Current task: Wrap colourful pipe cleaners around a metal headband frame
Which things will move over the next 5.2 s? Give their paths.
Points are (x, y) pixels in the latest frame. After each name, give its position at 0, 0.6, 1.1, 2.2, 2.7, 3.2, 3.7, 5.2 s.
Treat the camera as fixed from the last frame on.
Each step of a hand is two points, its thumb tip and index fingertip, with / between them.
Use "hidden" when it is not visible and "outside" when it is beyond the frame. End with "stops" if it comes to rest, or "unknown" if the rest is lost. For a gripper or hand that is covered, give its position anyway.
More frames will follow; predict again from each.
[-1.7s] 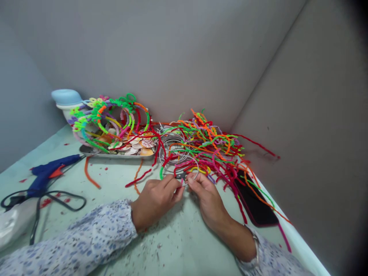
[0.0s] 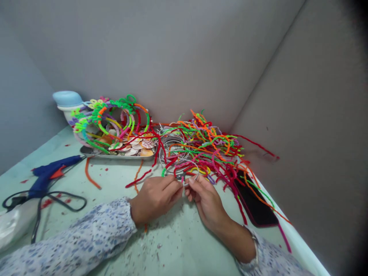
left hand: (180, 189)/(180, 189) (184, 187)/(187, 192) (186, 186)/(187, 194) (185, 186)/(184, 189) (184, 182)/(183, 186) (185, 184)/(183, 186) (186, 185)/(185, 186) (179, 187)/(184, 189)

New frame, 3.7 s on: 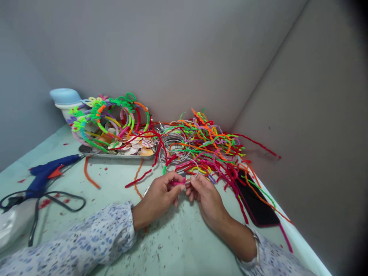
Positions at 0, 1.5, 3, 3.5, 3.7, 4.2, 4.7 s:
pink pipe cleaner: (180, 183) (183, 186) stops
left hand: (187, 185)/(186, 186) (180, 187)/(185, 189) (186, 184)/(182, 194) stops

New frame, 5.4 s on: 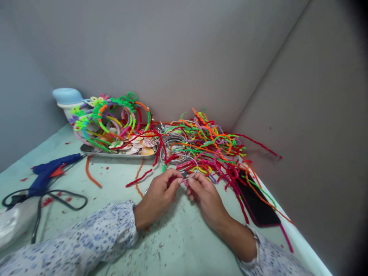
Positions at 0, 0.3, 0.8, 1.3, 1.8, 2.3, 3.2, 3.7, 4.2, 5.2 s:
left hand: (182, 179)/(184, 182) (183, 179)/(182, 181) (183, 178)/(183, 185) (185, 179)/(183, 184) (182, 176)/(181, 180) (182, 181)/(183, 184) (184, 186)/(186, 190) (183, 186)/(186, 189) (184, 184)/(187, 188) (186, 182)/(186, 187)
right hand: (190, 178)/(189, 183) (185, 182)/(184, 185) (187, 182)/(185, 185) (189, 183)/(187, 187) (196, 177)/(196, 181) (189, 178)/(184, 189) (189, 178)/(184, 186) (188, 179)/(184, 186) (190, 178)/(188, 185) (191, 177)/(190, 183)

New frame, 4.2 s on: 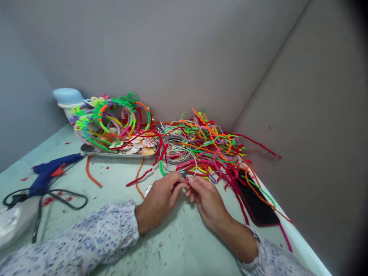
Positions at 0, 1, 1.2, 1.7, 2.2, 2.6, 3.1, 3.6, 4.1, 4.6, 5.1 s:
right hand: (190, 178)/(188, 185) (191, 177)/(190, 183) (192, 176)/(190, 182) (193, 177)/(190, 182) (191, 177)/(188, 181) (193, 174)/(188, 177) (192, 174)/(190, 183) (192, 175)/(191, 185) stops

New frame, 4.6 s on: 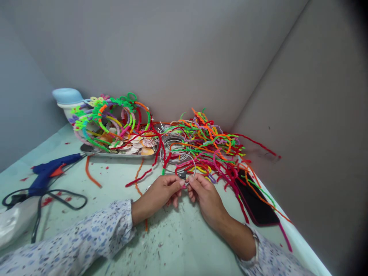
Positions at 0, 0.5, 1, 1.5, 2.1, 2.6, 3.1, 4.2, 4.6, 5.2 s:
metal headband with red and green wrapping: (179, 168) (179, 167) (181, 168) (180, 167) (180, 167) (180, 166) (180, 165) (183, 171) (189, 169) (187, 199)
pink pipe cleaner: (185, 185) (186, 185) (186, 184) (184, 184) (181, 180) (182, 180) (184, 182) (195, 168) (182, 150) (182, 172)
left hand: (186, 182)/(183, 193) (186, 183)/(184, 193) (185, 183)/(186, 190) (184, 185)/(185, 190) (182, 181)/(183, 182) (182, 181)/(183, 183) (183, 182)/(184, 186) (173, 173)/(180, 168) (169, 159)/(171, 159) (180, 170)/(182, 174)
right hand: (190, 176)/(189, 186) (190, 177)/(190, 188) (191, 176)/(190, 187) (190, 177)/(190, 189) (189, 178)/(187, 186) (186, 180)/(185, 184) (187, 181)/(186, 187) (206, 163)/(206, 169) (210, 162)/(207, 151) (194, 170)/(188, 170)

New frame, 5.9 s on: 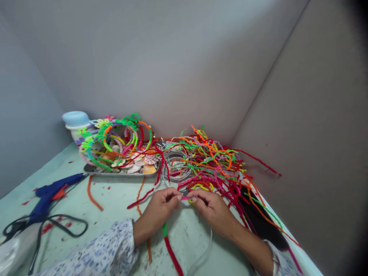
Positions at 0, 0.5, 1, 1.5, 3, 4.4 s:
metal headband with red and green wrapping: (187, 228) (191, 213) (191, 212) (187, 230) (186, 227) (187, 217)
pink pipe cleaner: (184, 198) (186, 186) (187, 185) (184, 200) (182, 197) (181, 188)
left hand: (183, 196)/(184, 201) (176, 184)/(177, 197) (178, 186)/(177, 197) (184, 197)/(180, 206) (180, 189)/(179, 206) (177, 186)/(176, 194)
right hand: (193, 199)/(185, 197) (200, 186)/(195, 185) (198, 187)/(196, 186) (190, 198)/(186, 200) (191, 197)/(188, 197) (201, 192)/(195, 187)

